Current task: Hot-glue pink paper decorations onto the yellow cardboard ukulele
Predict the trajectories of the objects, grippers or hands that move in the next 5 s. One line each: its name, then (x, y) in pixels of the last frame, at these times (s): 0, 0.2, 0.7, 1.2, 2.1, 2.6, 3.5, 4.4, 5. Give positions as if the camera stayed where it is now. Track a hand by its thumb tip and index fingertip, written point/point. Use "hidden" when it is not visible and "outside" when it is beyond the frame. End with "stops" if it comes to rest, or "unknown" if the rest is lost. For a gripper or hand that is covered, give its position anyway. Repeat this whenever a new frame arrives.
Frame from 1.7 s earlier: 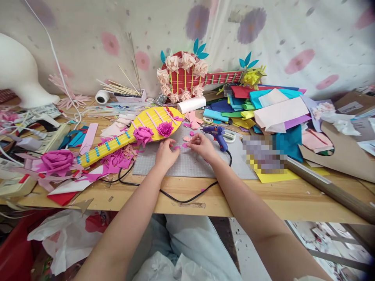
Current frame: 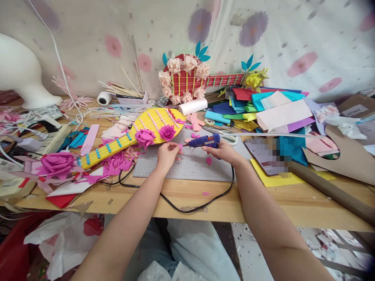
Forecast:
blue hot glue gun: (205, 141) (205, 141) (205, 141) (219, 132) (218, 136) stops
small pink paper petal: (180, 147) (180, 146) (182, 147) (183, 149) (179, 136) (181, 134) (173, 137) hidden hidden
left hand: (181, 145)/(179, 146) (181, 146)/(179, 146) (183, 146)/(180, 147) (185, 147)/(183, 148) (174, 135)/(172, 141) (175, 140)/(168, 128) (171, 134)/(169, 119) (170, 142)/(171, 120) (170, 140)/(172, 118)
right hand: (201, 148)/(205, 150) (201, 148)/(204, 150) (202, 147)/(204, 149) (211, 137)/(215, 140) (179, 137)/(181, 137) (180, 133)/(185, 135) (173, 140)/(179, 134) (174, 136)/(180, 132) (175, 135)/(179, 131)

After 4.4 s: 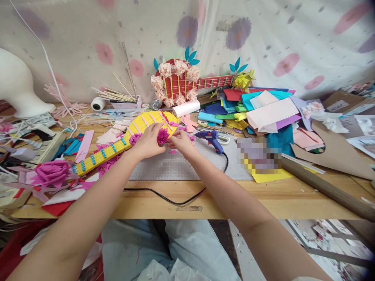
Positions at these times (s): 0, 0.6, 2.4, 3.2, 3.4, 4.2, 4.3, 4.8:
blue hot glue gun: (210, 137) (210, 137) hidden (218, 131) (212, 133) (197, 143) (198, 142) (189, 136)
left hand: (164, 145)/(164, 124) (164, 143)/(165, 122) (174, 152)/(172, 150) (175, 154)/(174, 154) (176, 154)/(175, 149) (174, 150)/(172, 146) (176, 151)/(173, 149) (183, 155)/(175, 147)

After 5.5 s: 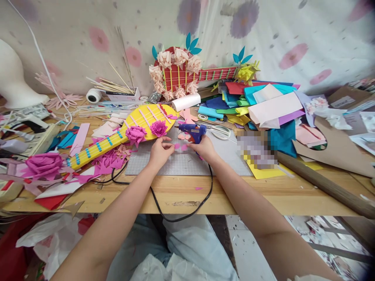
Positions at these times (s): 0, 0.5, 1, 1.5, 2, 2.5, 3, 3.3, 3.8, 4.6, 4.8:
blue hot glue gun: (194, 130) (200, 139) (199, 139) (198, 139) (198, 140) (198, 139) (198, 139) (198, 138) (213, 128) (211, 131) (211, 131)
small pink paper petal: (177, 146) (176, 146) (176, 146) (176, 147) (176, 147) (176, 146) (176, 147) (176, 146) (178, 147) (157, 136) (155, 134)
left hand: (175, 147)/(170, 141) (175, 146)/(169, 141) (175, 146)/(169, 141) (177, 146)/(169, 141) (177, 146)/(169, 141) (177, 146)/(170, 141) (177, 146)/(170, 141) (177, 146)/(170, 141) (176, 146)/(171, 142) (156, 136)/(147, 135) (154, 134)/(145, 134)
right hand: (186, 144)/(189, 139) (197, 146)/(200, 146) (195, 147)/(196, 142) (194, 146)/(195, 142) (194, 147)/(195, 142) (195, 147)/(195, 142) (194, 146)/(195, 142) (194, 146)/(195, 142) (206, 131)/(212, 132) (160, 143)/(164, 138) (154, 138)/(160, 134)

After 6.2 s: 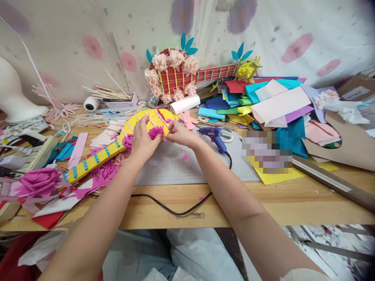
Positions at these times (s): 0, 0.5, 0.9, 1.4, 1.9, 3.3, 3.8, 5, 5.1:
small pink paper petal: (184, 160) (184, 160) (184, 160) (184, 160) (184, 160) (184, 160) (184, 160) (177, 153) (177, 152)
left hand: (160, 134)/(150, 116) (160, 135)/(152, 118) (160, 137)/(153, 119) (162, 139)/(159, 118) (160, 141)/(162, 121) (183, 156)/(180, 152) (182, 155)/(179, 152) (180, 154)/(179, 147) (179, 154)/(178, 148)
right hand: (167, 138)/(169, 130) (164, 138)/(170, 130) (164, 136)/(170, 130) (166, 133)/(169, 129) (170, 129)/(173, 125) (189, 153)/(186, 146) (190, 150)/(188, 145) (183, 153)/(180, 147) (184, 152)/(182, 147)

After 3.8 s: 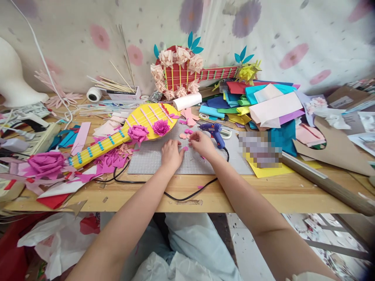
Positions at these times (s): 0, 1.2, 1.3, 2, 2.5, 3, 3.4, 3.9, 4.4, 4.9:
blue hot glue gun: (213, 130) (213, 130) (213, 130) (212, 128) (201, 138) (200, 138) (201, 138) (200, 138) (206, 136) (212, 129)
small pink paper petal: (185, 148) (181, 143) (181, 142) (177, 145) stops
left hand: (184, 148)/(180, 145) (182, 147)/(181, 140) (181, 147)/(180, 141) (178, 143)/(173, 140) (178, 143)/(172, 140) (178, 143)/(173, 140) (178, 143)/(173, 140) (178, 144)/(173, 140) (178, 143)/(173, 140) (181, 145)/(175, 141)
right hand: (190, 144)/(189, 139) (185, 146)/(182, 140) (186, 145)/(184, 140) (207, 132)/(211, 136) (196, 145)/(199, 145) (196, 146)/(197, 143) (196, 145)/(197, 143) (196, 146)/(197, 144) (200, 142)/(203, 144) (207, 133)/(210, 135)

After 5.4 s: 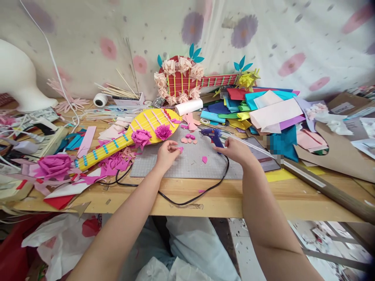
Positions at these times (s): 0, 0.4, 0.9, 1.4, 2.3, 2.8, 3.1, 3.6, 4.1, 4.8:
small pink paper petal: (180, 149) (178, 138) (169, 136) (150, 134) (157, 138) hidden hidden hidden hidden hidden
left hand: (182, 149)/(177, 145) (177, 138)/(166, 136) (169, 135)/(160, 134) (152, 135)/(142, 128) (160, 143)/(152, 134) (160, 142)/(152, 135) (161, 141)/(153, 134) (162, 141)/(154, 135) (164, 141)/(156, 130) (164, 142)/(152, 130)
right hand: (212, 147)/(223, 148) (187, 140)/(190, 141) (171, 136)/(173, 136) (162, 141)/(163, 125) (163, 135)/(168, 123) (163, 135)/(168, 124) (163, 135)/(168, 124) (163, 135)/(168, 124) (163, 135)/(168, 124) (164, 139)/(166, 123)

